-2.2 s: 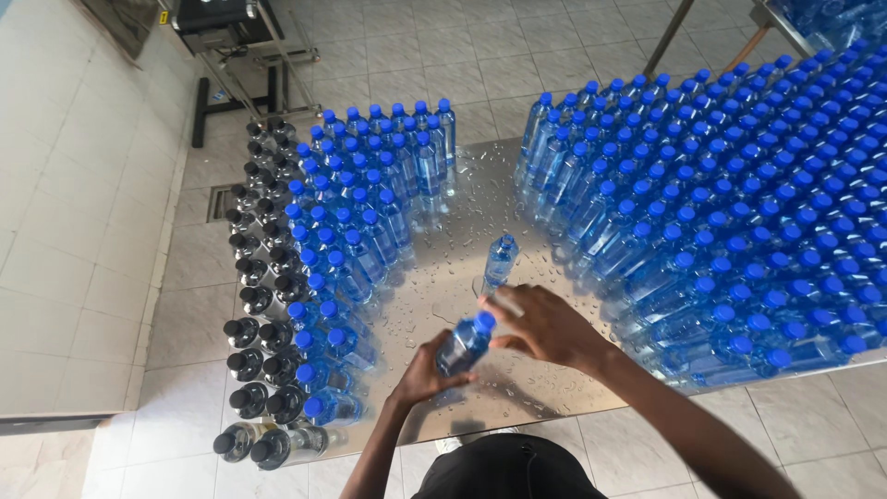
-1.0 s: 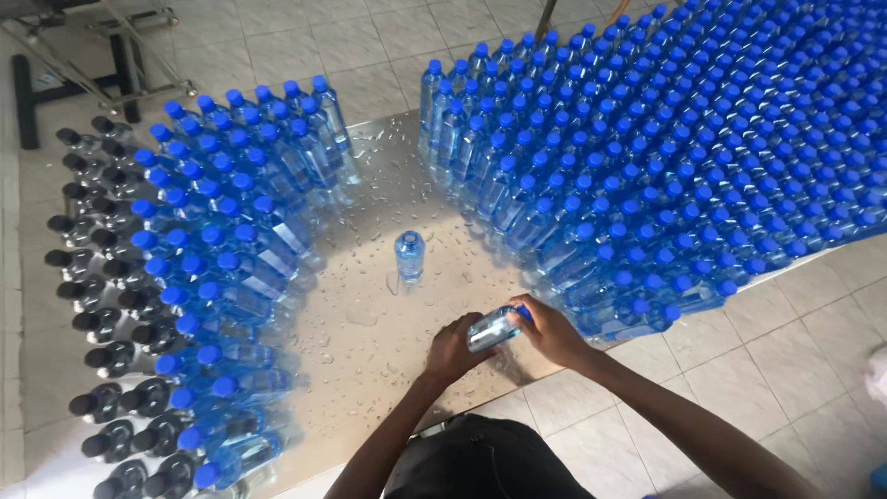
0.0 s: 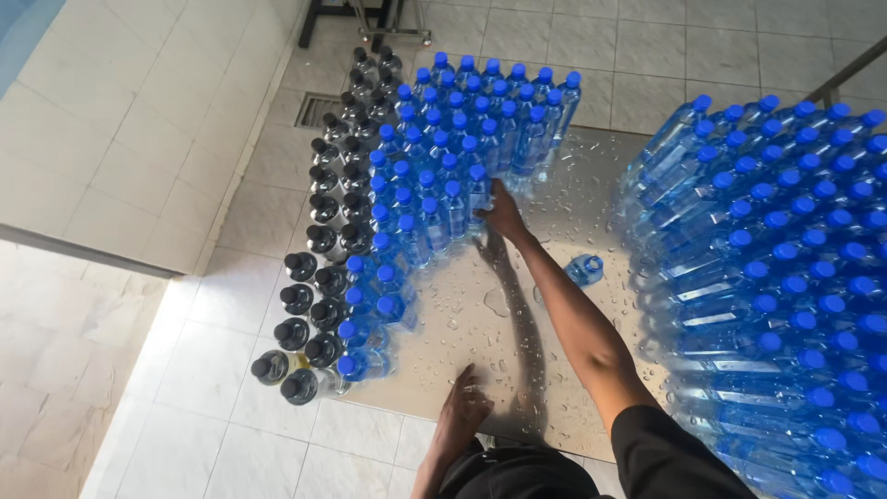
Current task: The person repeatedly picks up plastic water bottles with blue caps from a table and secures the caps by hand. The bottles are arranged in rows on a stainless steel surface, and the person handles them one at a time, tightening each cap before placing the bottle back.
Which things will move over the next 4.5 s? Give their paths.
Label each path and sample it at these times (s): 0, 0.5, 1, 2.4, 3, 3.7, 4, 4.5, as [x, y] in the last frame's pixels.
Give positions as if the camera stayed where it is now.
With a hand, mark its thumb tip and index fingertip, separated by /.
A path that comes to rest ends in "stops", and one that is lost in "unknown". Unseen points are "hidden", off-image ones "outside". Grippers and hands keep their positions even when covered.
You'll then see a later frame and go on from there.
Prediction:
blue-capped water bottle: [480, 197] [494, 343] [500, 363] [516, 390] [576, 413] [688, 366] hidden hidden
blue-capped water bottle: [455, 215] [455, 215] [455, 215] [455, 215] [455, 215] [455, 215] [455, 215] [485, 296]
left hand: [491, 405]/[472, 364] [503, 330]/[491, 329] [513, 352]/[519, 355] [518, 422]/[523, 377] [559, 419]/[593, 402] [525, 391]/[521, 352] [487, 402]/[475, 364] [496, 328]/[455, 286]
right hand: [470, 212]/[482, 181] [489, 345]/[498, 323] [561, 367]/[560, 345] [560, 369]/[573, 377] [629, 420]/[624, 459] [669, 348]/[687, 346] [458, 230]/[469, 189] [484, 322]/[498, 293]

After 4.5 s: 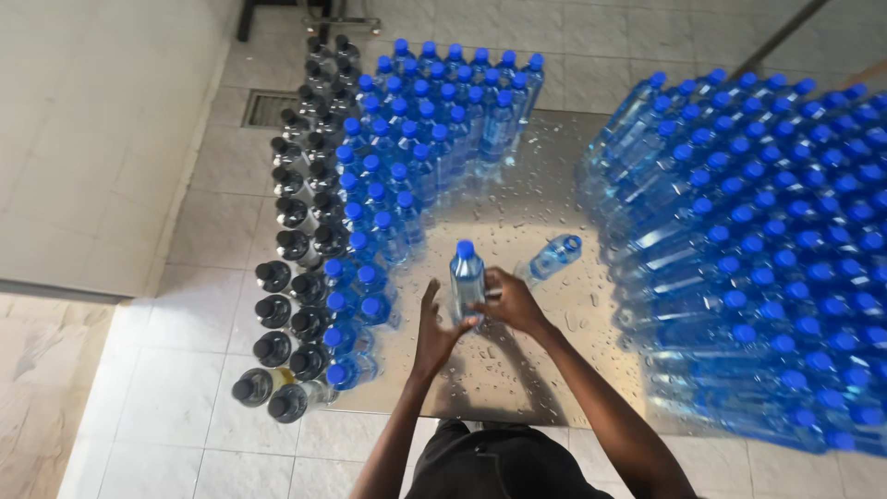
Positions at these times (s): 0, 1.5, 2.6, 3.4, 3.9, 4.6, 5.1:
blue-capped water bottle: [467, 284] [563, 382] hidden hidden hidden hidden hidden
blue-capped water bottle: [412, 226] [412, 226] [412, 226] [449, 280] [490, 347] [547, 391] [611, 410]
left hand: [481, 315]/[435, 278] [564, 403]/[572, 369] [486, 378]/[474, 348] [464, 321]/[422, 287] [510, 372]/[506, 331] [553, 428]/[569, 396] [603, 434]/[626, 402]
right hand: [468, 310]/[478, 280] [611, 381]/[622, 394] [540, 313]/[532, 291] [446, 295]/[458, 262] [536, 342]/[529, 307] [583, 409]/[596, 384] [671, 418]/[662, 422]

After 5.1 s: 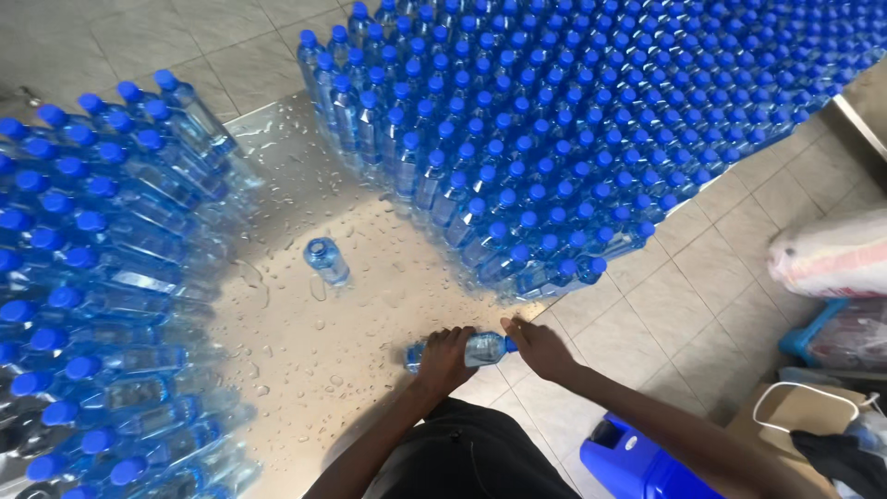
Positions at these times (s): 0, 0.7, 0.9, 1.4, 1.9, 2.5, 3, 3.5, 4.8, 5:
blue-capped water bottle: [462, 352] [515, 308] [517, 295] hidden hidden hidden hidden hidden hidden hidden
blue-capped water bottle: [173, 449] [173, 449] [173, 449] [173, 449] [213, 439] [305, 433] [331, 418] [402, 398] [295, 110] [296, 100]
left hand: [475, 368]/[475, 331] [533, 325]/[514, 289] [518, 330]/[496, 292] [331, 414]/[296, 410] [293, 464]/[258, 463] [347, 432]/[329, 388] [366, 419]/[348, 385] [433, 415]/[422, 375] [335, 400]/[319, 379] [343, 406]/[332, 396]
right hand: [504, 324]/[507, 326] [535, 296]/[548, 290] [535, 288]/[545, 274] [334, 388]/[321, 362] [215, 456]/[215, 404] [360, 403]/[340, 367] [360, 362]/[402, 371] [448, 343]/[466, 372] [294, 75]/[295, 66] [303, 65]/[290, 45]

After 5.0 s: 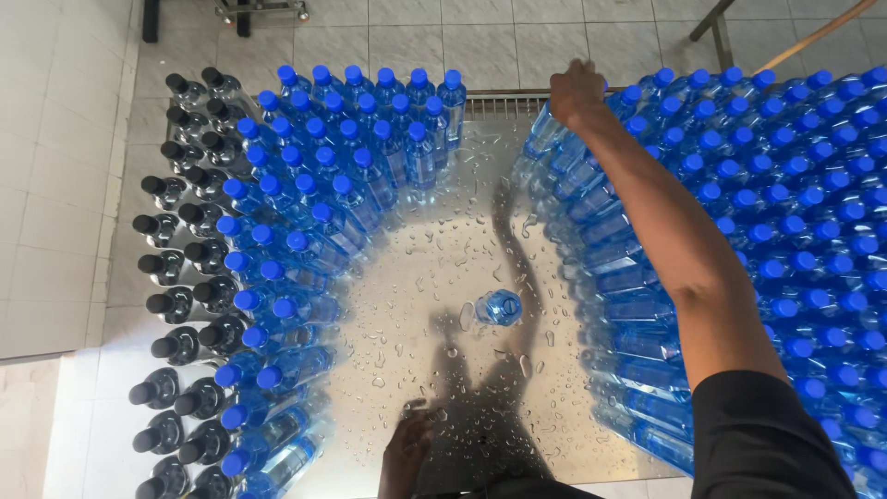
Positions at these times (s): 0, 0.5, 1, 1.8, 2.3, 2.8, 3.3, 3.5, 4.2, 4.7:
blue-capped water bottle: [453, 109] [466, 122] [441, 357] [410, 452] [418, 478] [443, 467] [452, 478] [462, 464] [543, 426] [595, 386]
left hand: [432, 434]/[425, 415] [408, 444]/[405, 424] [450, 401]/[403, 330] [438, 435]/[437, 419] outside/[457, 455] outside/[458, 435] outside/[472, 469] outside/[478, 439] [542, 434]/[570, 420] [613, 405]/[602, 360]
right hand: [565, 102]/[563, 78] [462, 133]/[476, 81] [453, 354]/[468, 251] [469, 406]/[466, 373] [455, 434]/[477, 413] [483, 453]/[496, 414] [503, 461]/[513, 465] [501, 444]/[520, 451] [599, 423]/[612, 462] [646, 352]/[660, 395]

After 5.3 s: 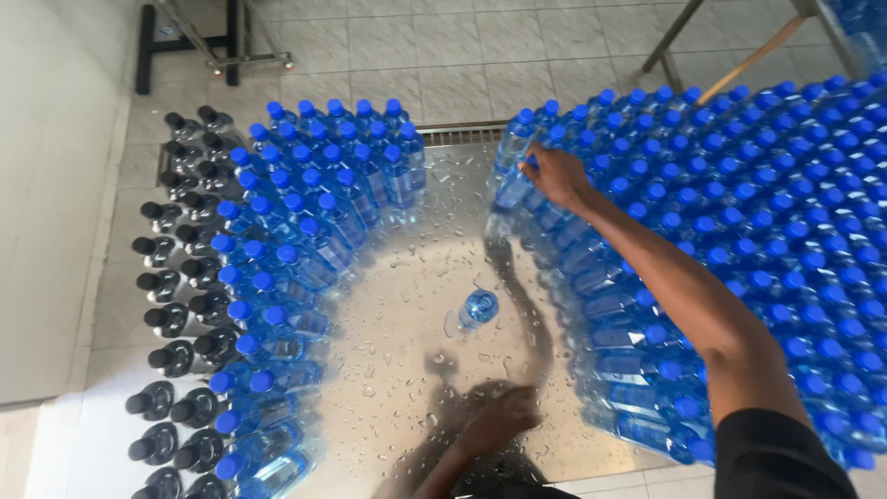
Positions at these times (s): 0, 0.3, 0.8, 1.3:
blue-capped water bottle: [414, 161] [414, 161] [425, 172] [386, 388]
left hand: [525, 415]/[529, 423] [439, 446]/[437, 432] [424, 454]/[422, 434] [427, 395]/[394, 322]
right hand: [517, 164]/[528, 157] [504, 130]/[499, 119] [423, 176]/[438, 138] [411, 375]/[413, 322]

